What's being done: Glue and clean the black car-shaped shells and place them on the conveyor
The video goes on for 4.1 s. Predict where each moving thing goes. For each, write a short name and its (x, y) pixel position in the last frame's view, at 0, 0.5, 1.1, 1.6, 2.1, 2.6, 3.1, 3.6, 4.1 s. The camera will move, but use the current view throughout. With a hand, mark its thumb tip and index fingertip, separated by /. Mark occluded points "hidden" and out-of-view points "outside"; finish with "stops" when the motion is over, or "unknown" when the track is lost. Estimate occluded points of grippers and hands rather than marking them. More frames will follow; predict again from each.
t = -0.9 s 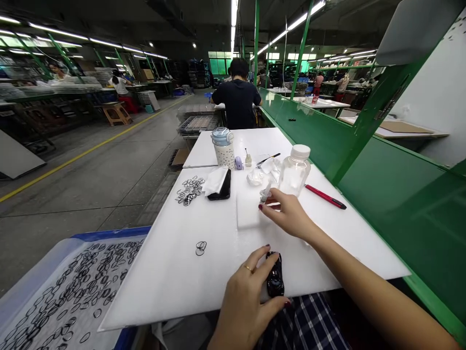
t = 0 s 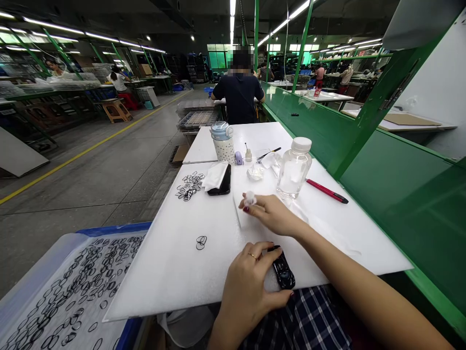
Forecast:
black car-shaped shell: (282, 269) (285, 266) (284, 256) (283, 255) (282, 255) (283, 254) (282, 256) (283, 256) (281, 263)
clear glue syringe: (250, 199) (258, 199) (309, 208) (328, 231) (323, 232) (325, 233) (326, 236) (327, 238) (271, 185)
left hand: (286, 296)/(282, 252) (293, 285)/(283, 248) (294, 270)/(284, 246) (292, 266)/(285, 248) (291, 266)/(286, 249) (291, 266)/(286, 247) (291, 267)/(285, 248) (291, 267)/(285, 247) (286, 277)/(283, 248)
right hand: (244, 206)/(242, 211) (249, 204)/(243, 213) (300, 216)/(286, 205) (361, 209)/(328, 256) (356, 211)/(324, 256) (361, 212)/(325, 257) (360, 215)/(324, 259) (358, 220)/(322, 260) (282, 165)/(267, 191)

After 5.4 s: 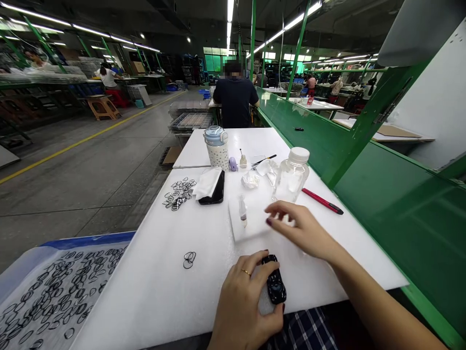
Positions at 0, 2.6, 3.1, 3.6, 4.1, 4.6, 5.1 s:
clear bottle with white cap: (292, 176) (326, 177) (318, 186) (302, 184) stops
white wiping cloth: hidden (322, 206) (338, 199) (318, 180) (309, 237) (323, 232) (312, 242)
small black oval ring: (189, 260) hidden hidden (252, 270) (262, 275) (260, 276) (261, 280)
left hand: (271, 305)/(280, 268) (194, 273)/(203, 278) (235, 270)/(236, 269) (259, 269)/(258, 266) (258, 270)/(261, 262) (255, 271)/(260, 264) (258, 275)/(264, 269)
right hand: (268, 219)/(265, 214) (332, 187)/(333, 178) (354, 168)/(346, 166) (318, 151)/(317, 154) (309, 219)/(310, 230) (337, 208)/(322, 207) (310, 224)/(311, 232)

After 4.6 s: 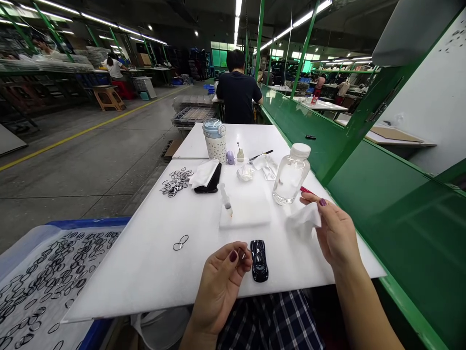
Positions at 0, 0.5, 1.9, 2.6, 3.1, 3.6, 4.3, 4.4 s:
white wiping cloth: (304, 221) (296, 231) (312, 243) (243, 253) (235, 255) (243, 259) (282, 261) (280, 262)
right hand: (320, 200)/(308, 199) (296, 215)/(297, 223) (314, 219)/(324, 227) (250, 264)/(240, 256) (248, 267)/(238, 262) (249, 272)/(241, 270) (276, 260)/(271, 259) (274, 262)/(269, 261)

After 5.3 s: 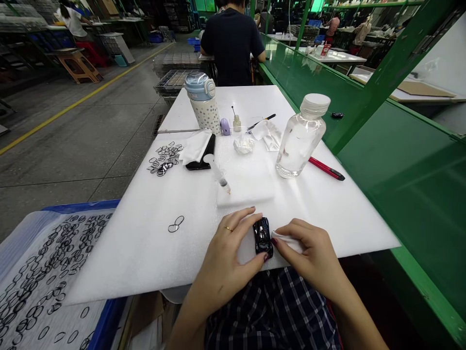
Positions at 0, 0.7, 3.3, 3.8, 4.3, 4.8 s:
black car-shaped shell: (263, 237) (262, 235) hidden outside outside hidden
black car-shaped shell: (337, 115) (337, 115) hidden (416, 198) (431, 202) (257, 244)
white wiping cloth: (282, 238) (261, 253) hidden (302, 211) stops
right hand: (279, 238)/(274, 240) (271, 261)/(259, 253) unknown

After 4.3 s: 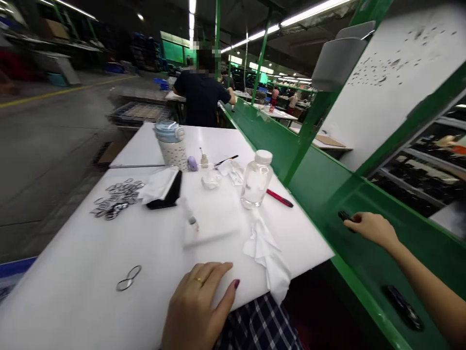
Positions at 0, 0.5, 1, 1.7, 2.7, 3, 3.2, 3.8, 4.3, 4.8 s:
black car-shaped shell: (346, 218) (229, 279) (228, 281) (230, 284) (231, 283) (231, 282) (231, 280) (231, 275) stops
clear glue syringe: (190, 215) (190, 215) (190, 215) (190, 215) (211, 207) (242, 209) (240, 234) (271, 245) (272, 250) (274, 252)
white wiping cloth: (267, 254) (267, 254) (264, 228) (276, 236) stops
left hand: (230, 281)/(231, 263) (236, 292)/(227, 257) (231, 299)/(228, 263) (233, 302)/(231, 268) (237, 304)/(234, 267) (234, 298)/(232, 263) (234, 293)/(233, 262) (234, 286)/(234, 263) stops
right hand: (335, 218)/(341, 225) (246, 254)/(249, 249) (270, 218)/(260, 214) (209, 218)/(205, 221) (196, 227)/(200, 236) (221, 223)/(214, 220) (235, 234)/(234, 246) (298, 226)/(270, 269) (296, 230)/(270, 272) (299, 231)/(271, 272)

